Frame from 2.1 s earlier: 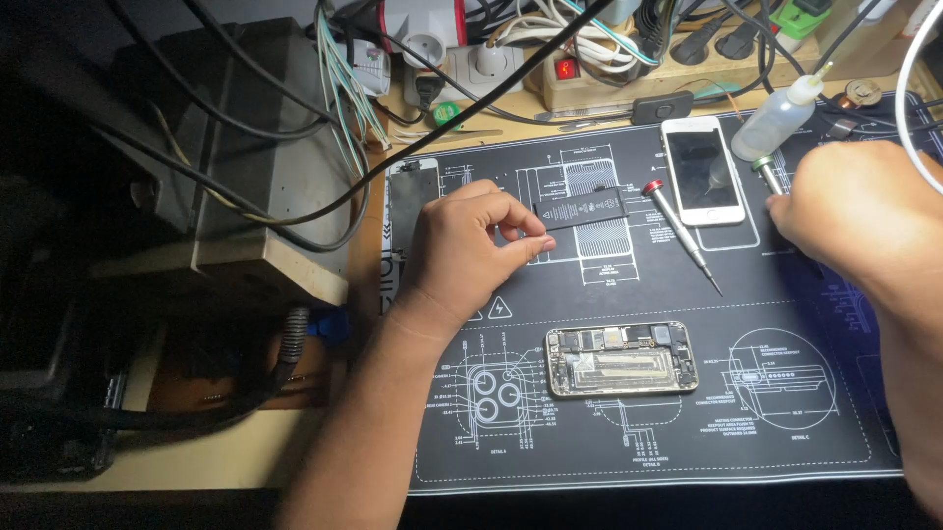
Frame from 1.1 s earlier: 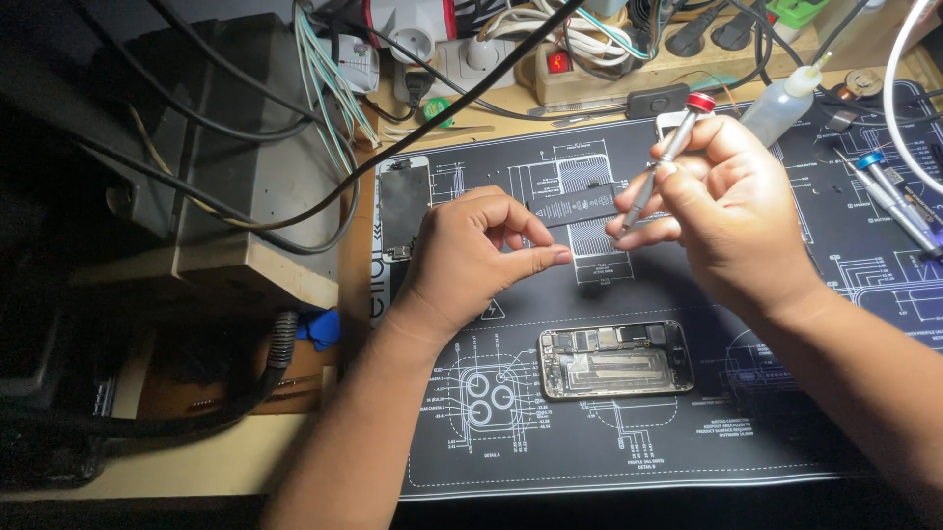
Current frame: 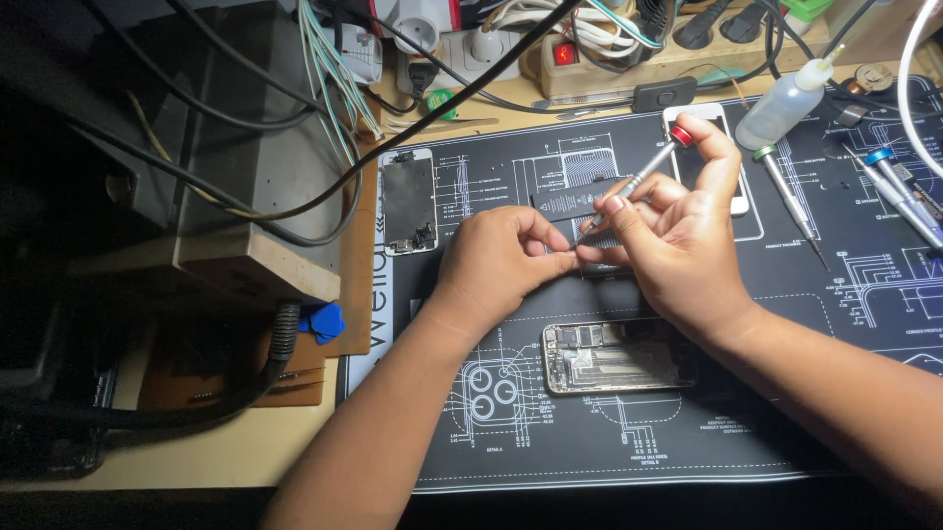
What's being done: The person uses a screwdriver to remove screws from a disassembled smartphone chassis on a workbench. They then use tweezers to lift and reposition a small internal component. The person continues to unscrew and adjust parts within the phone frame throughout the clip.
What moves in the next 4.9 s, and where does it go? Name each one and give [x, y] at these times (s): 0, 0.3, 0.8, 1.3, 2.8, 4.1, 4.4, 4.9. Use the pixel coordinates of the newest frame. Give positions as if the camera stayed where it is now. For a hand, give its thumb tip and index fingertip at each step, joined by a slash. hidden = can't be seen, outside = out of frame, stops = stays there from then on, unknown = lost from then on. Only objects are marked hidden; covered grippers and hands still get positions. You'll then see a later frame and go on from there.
red-capped silver screwdriver: [629, 188] [626, 190] [623, 191] [622, 194] [682, 158] [660, 214] [630, 208] [638, 192]
left hand: [574, 260]/[558, 253] [574, 259]/[558, 254] [575, 262]/[556, 255] [577, 264]/[560, 255] [579, 331]/[544, 327] [545, 327]/[528, 328] [542, 326]/[529, 325] [537, 318]/[530, 325]
right hand: [606, 203]/[672, 129] [604, 204]/[669, 128] [601, 207]/[667, 127] [597, 212]/[662, 127] [649, 171]/[751, 95] [633, 215]/[720, 150] [606, 217]/[670, 139] [614, 200]/[671, 119]

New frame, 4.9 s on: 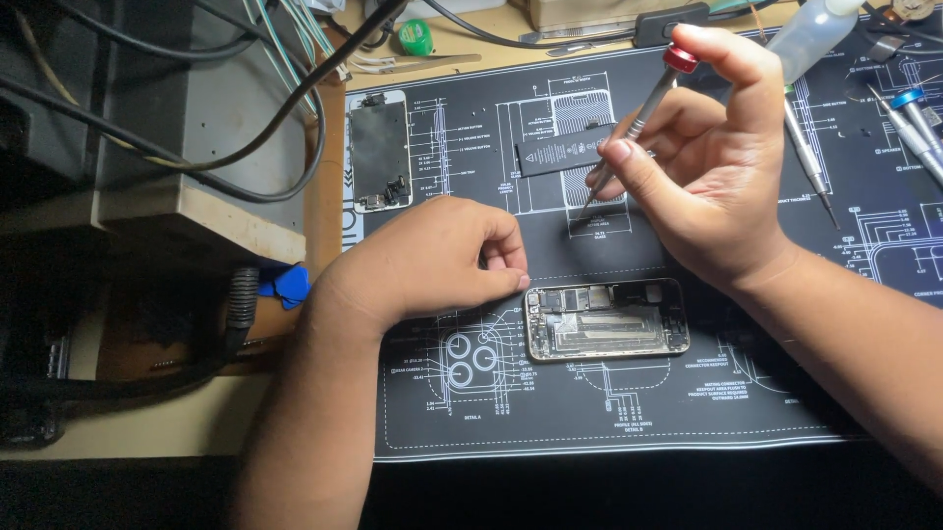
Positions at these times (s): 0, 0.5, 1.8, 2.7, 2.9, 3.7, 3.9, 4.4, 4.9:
red-capped silver screwdriver: [634, 131] [631, 137] [657, 109] [675, 88] [678, 87] [684, 88] [685, 86] [681, 91] [678, 94]
open smartphone chassis: [606, 319] [606, 319] [604, 316] [616, 310] [616, 309] [607, 299] stops
left hand: [518, 281]/[511, 288] [530, 286]/[511, 293] [540, 376]/[529, 287] [523, 328]/[543, 291] [523, 329]/[545, 288] [528, 331]/[542, 272] [529, 335]/[553, 258] [531, 335]/[541, 262] [533, 338]/[531, 270]
right hand: [606, 146]/[678, 43] [601, 145]/[676, 49] [628, 119]/[724, 15] [652, 95]/[731, 25] [653, 96]/[737, 27] [670, 84]/[761, 21] [662, 89]/[760, 17] stops

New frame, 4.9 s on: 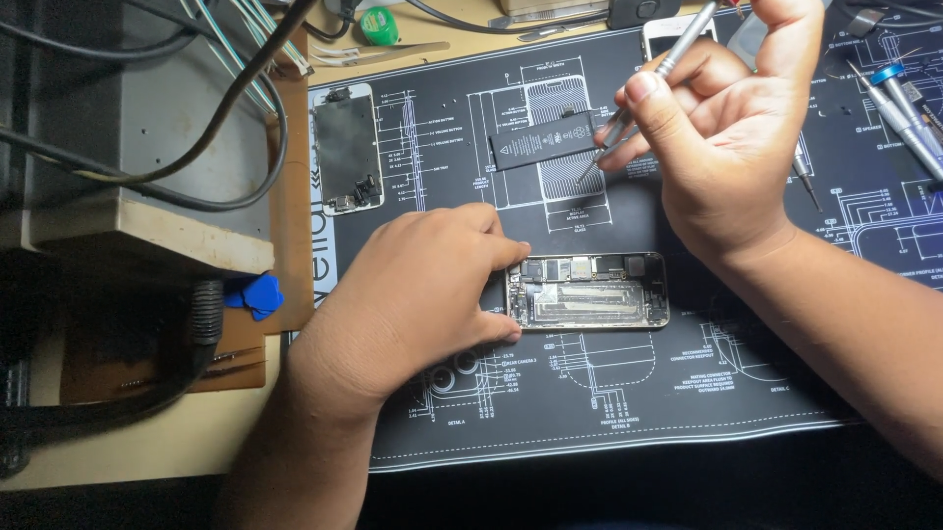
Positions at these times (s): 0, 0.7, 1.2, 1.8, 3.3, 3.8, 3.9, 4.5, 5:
red-capped silver screwdriver: [656, 79] [657, 80] [657, 82] [658, 82] [573, 172] [565, 189] [565, 187] [608, 140] [629, 104]
open smartphone chassis: [586, 290] [586, 290] [568, 286] [546, 291] [567, 302] stops
left hand: [517, 339]/[512, 268] [501, 318]/[514, 261] [498, 324]/[512, 228] [478, 303]/[516, 235] [515, 347]/[483, 266] [515, 253]/[508, 239] [520, 256]/[515, 243] [517, 246]/[507, 252] [548, 235]/[537, 229]
right hand: [637, 78]/outside [637, 83]/outside [637, 81]/[744, 3] [638, 81]/[746, 1] [565, 192]/[613, 105] [555, 209]/[597, 120] [556, 209]/[597, 116] [583, 150]/[664, 55] [606, 104]/[684, 25]

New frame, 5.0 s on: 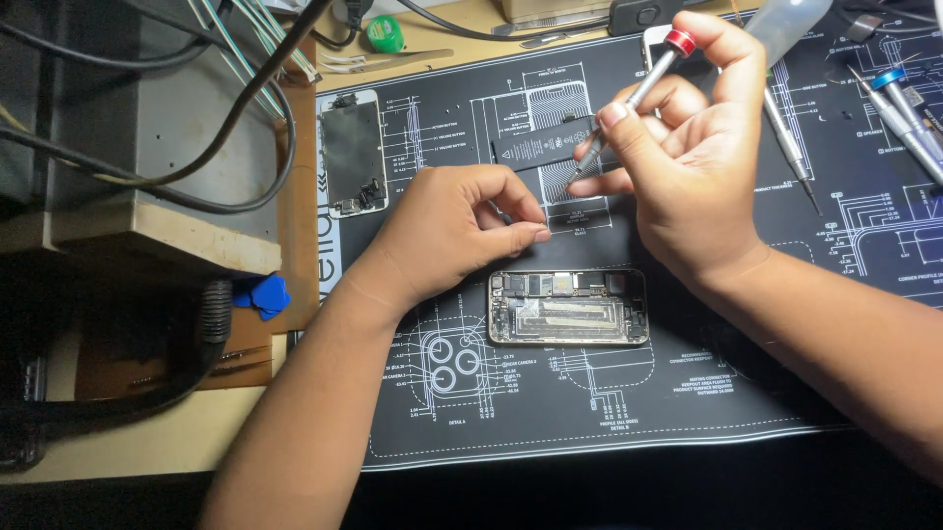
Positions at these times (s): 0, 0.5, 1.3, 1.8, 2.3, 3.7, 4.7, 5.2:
red-capped silver screwdriver: [626, 109] [609, 130] [602, 132] [598, 130] [592, 132] [616, 116] [604, 236] [599, 245]
left hand: [548, 237]/[537, 231] [550, 233]/[538, 226] [549, 240]/[534, 229] [532, 239]/[524, 232] [531, 236]/[523, 235] [527, 272]/[522, 277] [499, 271]/[504, 288] [499, 272]/[504, 287]
right hand: [604, 109]/[679, 32] [581, 131]/[661, 45] [573, 139]/[645, 50] [582, 121]/[640, 48] [578, 124]/[633, 51] [594, 122]/[671, 28] [595, 248]/[644, 195] [609, 261]/[637, 210]

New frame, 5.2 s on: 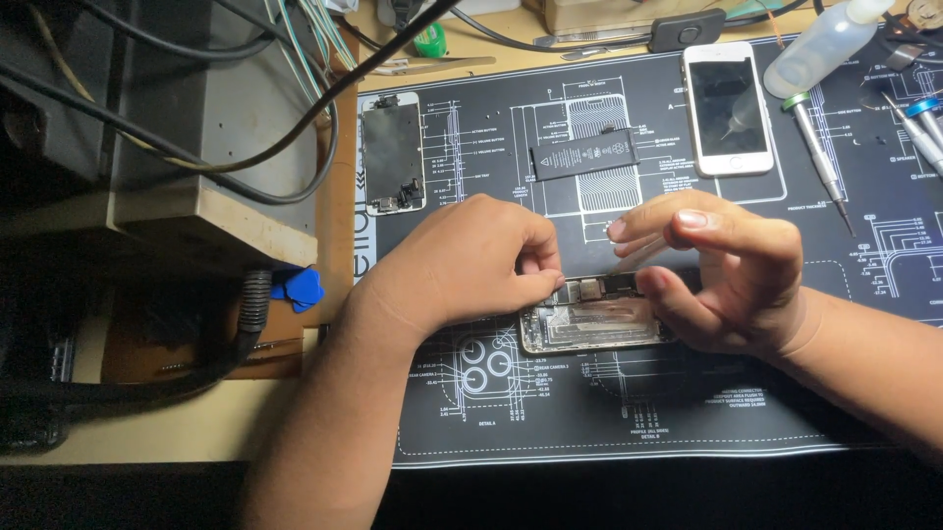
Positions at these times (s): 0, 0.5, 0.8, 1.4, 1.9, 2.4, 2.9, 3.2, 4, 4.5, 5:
red-capped silver screwdriver: [647, 255] [646, 254] [646, 253] [643, 255] [648, 258] [648, 253] [651, 246] [655, 235] [648, 236] [646, 236] [660, 228]
left hand: [538, 277]/[541, 292] [536, 276]/[533, 289] [522, 289]/[480, 291] [523, 290]/[462, 295] [524, 291]/[468, 295] [523, 290]/[470, 292] stops
right hand: [653, 271]/[691, 221] [624, 266]/[682, 231] [629, 264]/[679, 233] [624, 264]/[669, 236] [655, 270]/[688, 235] [655, 265]/[690, 221] [632, 261]/[694, 215] [645, 245]/[699, 195] [636, 256]/[695, 197] [624, 262]/[686, 202] [655, 243]/[718, 176]

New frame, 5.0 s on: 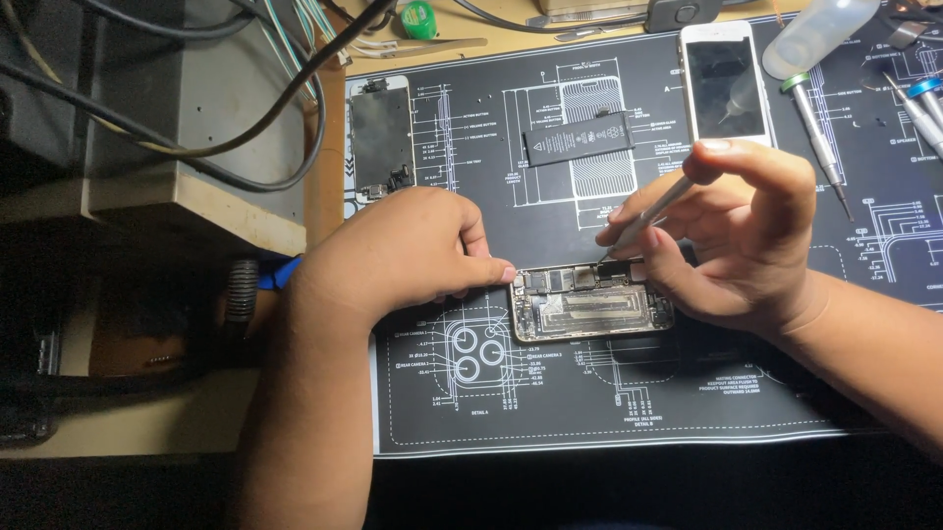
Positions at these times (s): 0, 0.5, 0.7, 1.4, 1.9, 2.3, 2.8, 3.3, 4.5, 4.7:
red-capped silver screwdriver: [653, 213] [664, 150] [678, 131] [672, 126] [702, 116] [687, 161] [691, 163] [691, 163] hidden hidden
green-capped silver screwdriver: [821, 144] [821, 144] [821, 144] [821, 144] [821, 144] [821, 144] [807, 106] [809, 90] [524, 62] [516, 69]
left hand: [514, 277]/[466, 279] [511, 268]/[477, 270] [517, 235]/[510, 235] [572, 226]/[596, 198] [506, 186]/[522, 169] [479, 177]/[467, 178] [470, 175]/[455, 181] [437, 186]/[438, 207] [442, 221]/[384, 258] [429, 230]/[422, 248]
right hand: [646, 228]/[709, 157] [637, 170]/[721, 70] [642, 151]/[737, 63] [644, 146]/[728, 64] [680, 137]/[758, 24] [677, 163]/[686, 156] [805, 114]/[823, 108] [808, 115]/[830, 106] [550, 77]/[552, 79] [544, 87]/[543, 86]

